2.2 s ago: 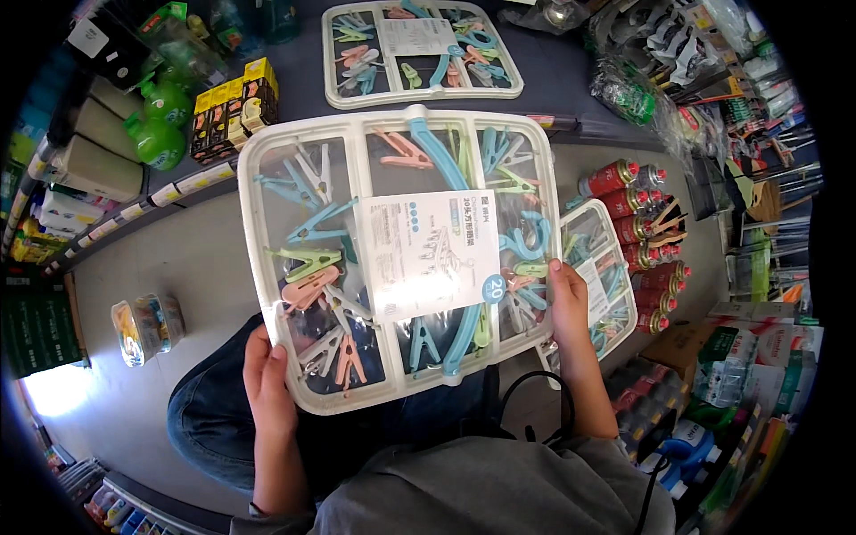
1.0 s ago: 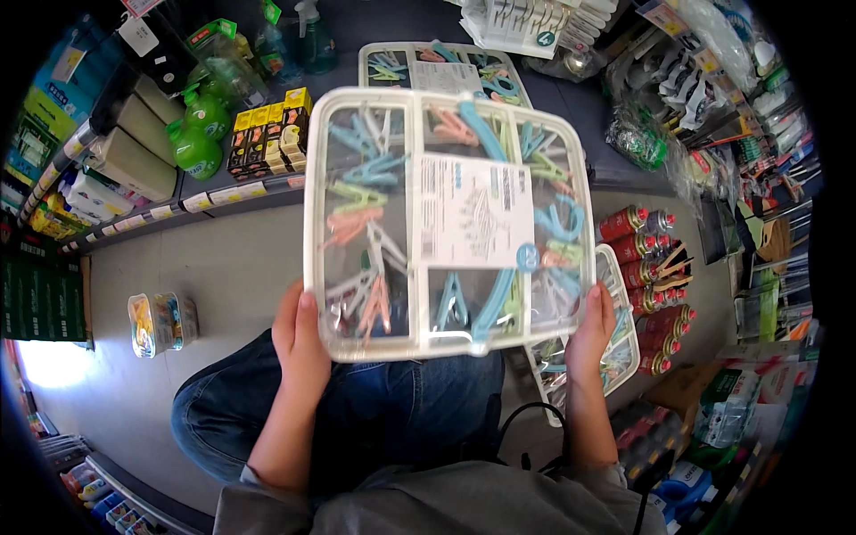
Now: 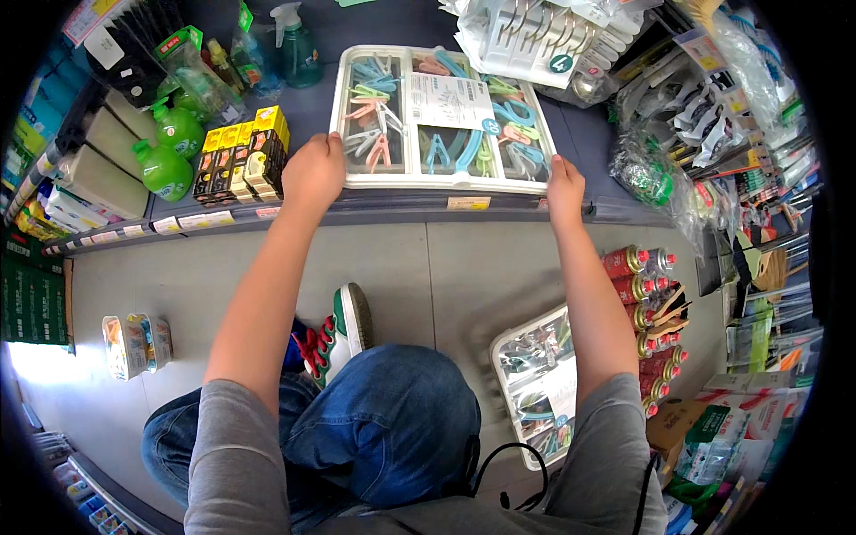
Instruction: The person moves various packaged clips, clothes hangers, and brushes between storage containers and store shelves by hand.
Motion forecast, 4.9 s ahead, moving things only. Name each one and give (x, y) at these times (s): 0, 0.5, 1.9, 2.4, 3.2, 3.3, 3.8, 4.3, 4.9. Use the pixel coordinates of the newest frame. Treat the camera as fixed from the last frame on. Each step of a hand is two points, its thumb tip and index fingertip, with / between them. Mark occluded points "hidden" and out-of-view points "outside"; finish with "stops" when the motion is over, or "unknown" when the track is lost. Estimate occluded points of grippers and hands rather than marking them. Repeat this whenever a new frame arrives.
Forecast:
white rectangular clip hanger with pastel pegs: (551, 385) (551, 385) (551, 385) (551, 385) (551, 385) (551, 385) (556, 371) (552, 372) (577, 356)
left hand: (333, 131)/(328, 147) (336, 125)/(328, 142) (334, 119)/(326, 129) (361, 204)/(355, 202) (526, 322)/(520, 303) (519, 326)/(514, 302) (519, 324)/(505, 308) (527, 331)/(492, 321) (528, 304)/(502, 297)
right hand: (557, 153)/(549, 154) (553, 139)/(548, 139) (545, 136)/(542, 137) (595, 204)/(585, 199) (601, 429)/(600, 429) (590, 433)/(588, 433) (582, 426)/(569, 418) (579, 431)/(571, 424) (604, 422)/(596, 410)

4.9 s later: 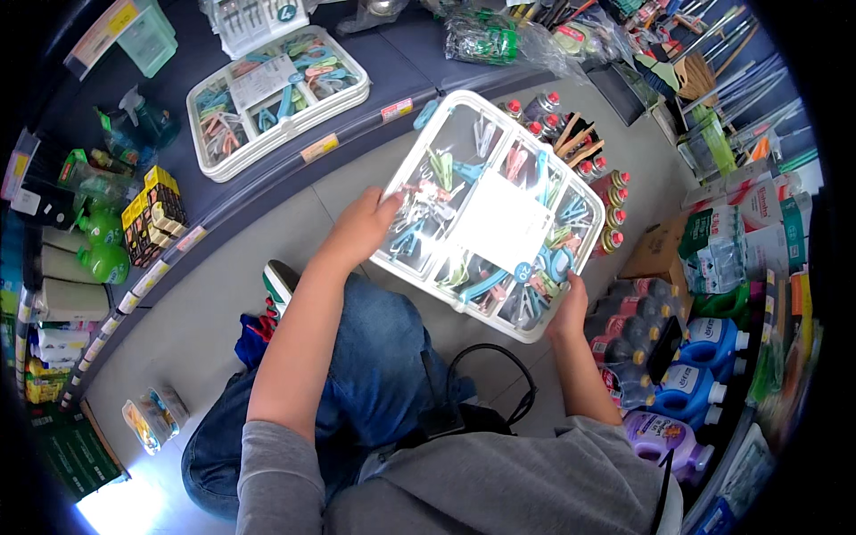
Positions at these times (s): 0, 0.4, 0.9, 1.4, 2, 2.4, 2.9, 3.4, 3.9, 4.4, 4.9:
white rectangular clip hanger with pastel pegs: (487, 218) (436, 191) (317, 204) (283, 193) (274, 171) (269, 145) (260, 105) (260, 96) (261, 89) stops
left hand: (399, 194)/(385, 203) (313, 185)/(319, 196) (207, 248)/(225, 250) (193, 257)/(212, 256) (200, 243)/(215, 241) (202, 213)/(210, 207) (198, 162)/(201, 165) (197, 146)/(202, 148) stops
right hand: (570, 271)/(557, 264) (554, 231)/(541, 225) (473, 192)/(461, 172) (430, 173)/(421, 158) (419, 147)/(415, 138) (406, 120)/(400, 116) (378, 75)/(376, 74) (365, 59)/(368, 58) (365, 53)/(367, 52) (356, 50)/(359, 51) (358, 48)/(359, 50)

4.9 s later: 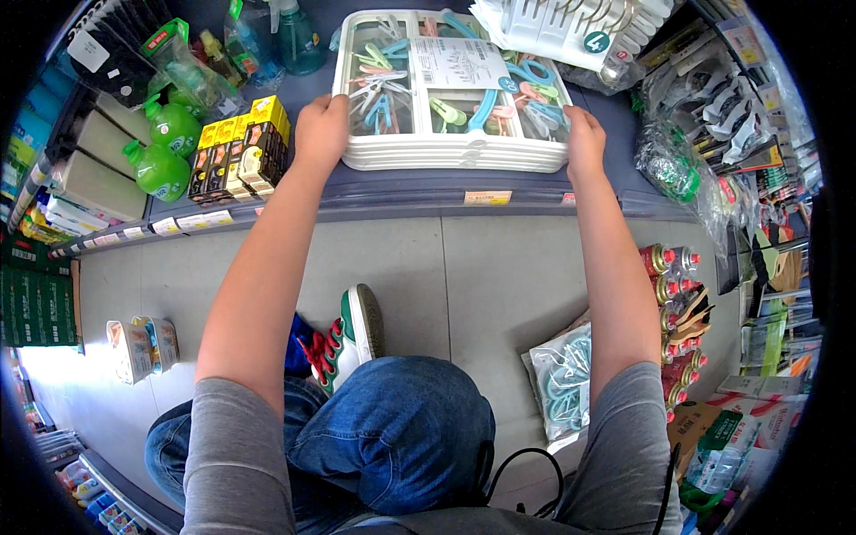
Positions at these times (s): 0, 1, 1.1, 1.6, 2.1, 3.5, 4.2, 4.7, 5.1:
bagged blue flower-shaped clothes hanger: (571, 379) (571, 379) (571, 379) (571, 379) (586, 375) (579, 367) (518, 366) (327, 370) (295, 370)
left hand: (338, 93)/(341, 98) (341, 265)/(352, 264) (368, 283)/(379, 280) (541, 332)/(536, 320) (559, 347)/(552, 315) (583, 329)/(566, 325) (384, 302)/(397, 266) (216, 368)/(214, 327) (196, 359)/(210, 344)
right hand: (568, 104)/(564, 103) (624, 316)/(618, 313) (635, 337)/(627, 335) (619, 411)/(619, 409) (596, 415)/(590, 414) (620, 403)/(611, 386) (591, 365)/(576, 344) (446, 355)/(438, 323) (403, 357)/(402, 321)

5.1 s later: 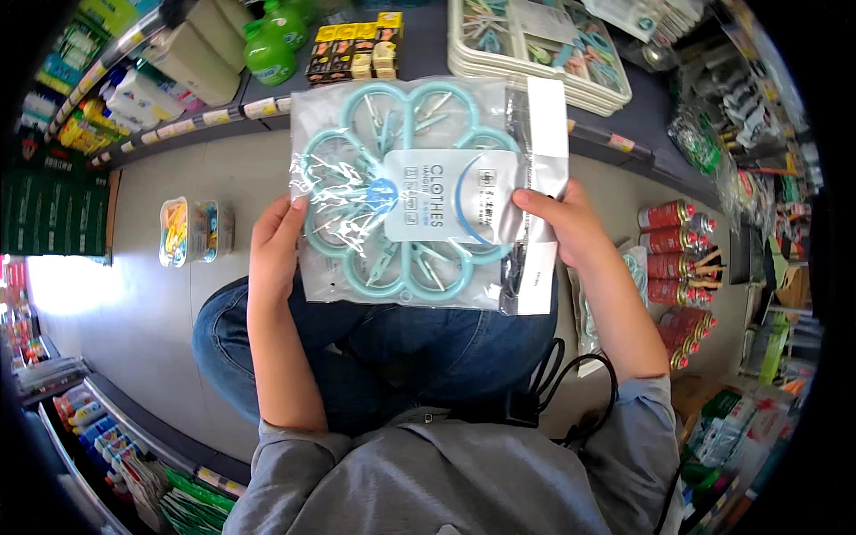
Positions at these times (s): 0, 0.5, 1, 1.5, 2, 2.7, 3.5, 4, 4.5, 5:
bagged blue flower-shaped clothes hanger: (428, 194) (417, 188) (341, 244) (329, 316) (328, 325) (371, 169) (477, 154) (552, 101) (557, 57) (555, 32)
left hand: (304, 198)/(316, 192) (306, 196)/(315, 187) (269, 210)/(282, 191) (249, 228)/(265, 210) (241, 234)/(260, 211) (265, 202)/(268, 185) (355, 150)/(360, 134) (468, 66)/(466, 64) (496, 29)/(487, 27) (501, 35)/(488, 17)
right hand: (519, 194)/(511, 176) (502, 187)/(505, 166) (443, 293)/(420, 257) (416, 363)/(391, 350) (421, 348)/(390, 335) (460, 140)/(461, 120) (605, 180)/(553, 157) (601, 153)/(584, 134) (602, 100)/(596, 92) (598, 58)/(591, 53)

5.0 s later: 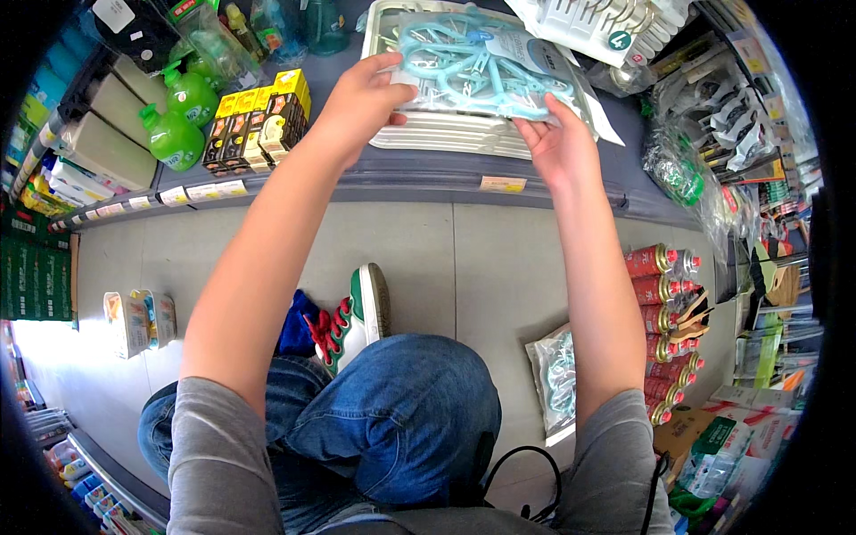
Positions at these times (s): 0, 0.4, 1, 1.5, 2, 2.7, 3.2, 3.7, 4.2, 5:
bagged blue flower-shaped clothes hanger: (488, 67) (485, 51) (479, 41) (470, 40) stops
bagged blue flower-shaped clothes hanger: (559, 379) (559, 379) (559, 379) (559, 379) (559, 379) (559, 379) (583, 372) (582, 376) (595, 386) (536, 323)
left hand: (413, 84)/(401, 59) (417, 73)/(405, 45) (416, 63)/(401, 38) (384, 72)/(385, 65) (328, 227)/(339, 220) (575, 341)/(568, 314) (560, 346)/(552, 313) (565, 358)/(551, 350) (582, 368)/(576, 363) (390, 355)/(424, 308)
right hand: (550, 93)/(541, 86) (540, 73)/(532, 77) (555, 74)/(548, 83) (590, 132)/(575, 140) (637, 360)/(629, 360) (587, 413)/(579, 416) (587, 408)/(578, 405) (592, 408)/(583, 403) (607, 413)/(596, 409) (610, 353)/(604, 313)

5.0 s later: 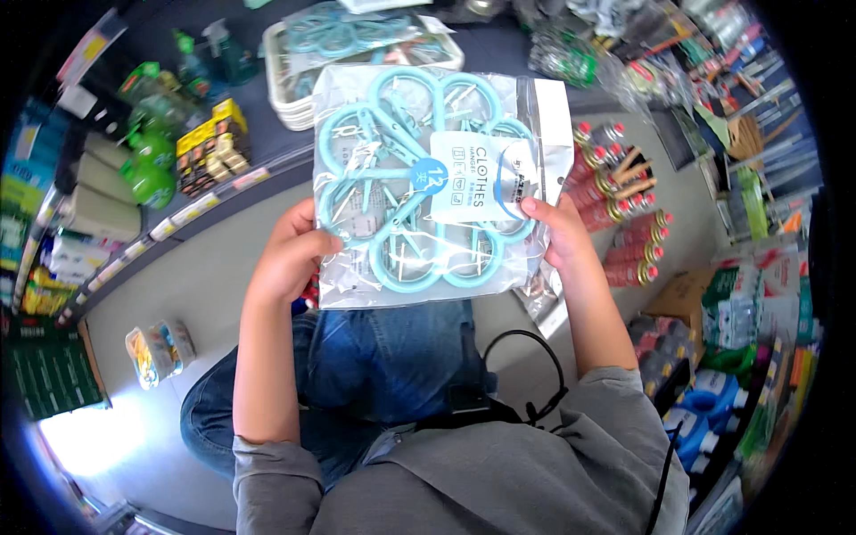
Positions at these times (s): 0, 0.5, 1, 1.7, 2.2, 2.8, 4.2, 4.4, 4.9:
bagged blue flower-shaped clothes hanger: (435, 185) (272, 210) (251, 239) (279, 225) (332, 151) (351, 96) (347, 23) stops
left hand: (338, 240)/(354, 205) (210, 291)/(217, 264) (187, 292)/(204, 283) (220, 278)/(225, 269) (243, 194)/(255, 189) (275, 117)/(286, 115) (308, 43)/(295, 35) (300, 47)/(288, 53) (306, 59)/(295, 62)
right hand: (525, 199)/(515, 177) (346, 191)/(343, 170) (307, 215)/(310, 198) (338, 193)/(336, 181) (475, 101)/(424, 108) (448, 115)/(422, 121) (406, 17)/(408, 25) (433, 18)/(437, 39) (431, 30)/(445, 33)

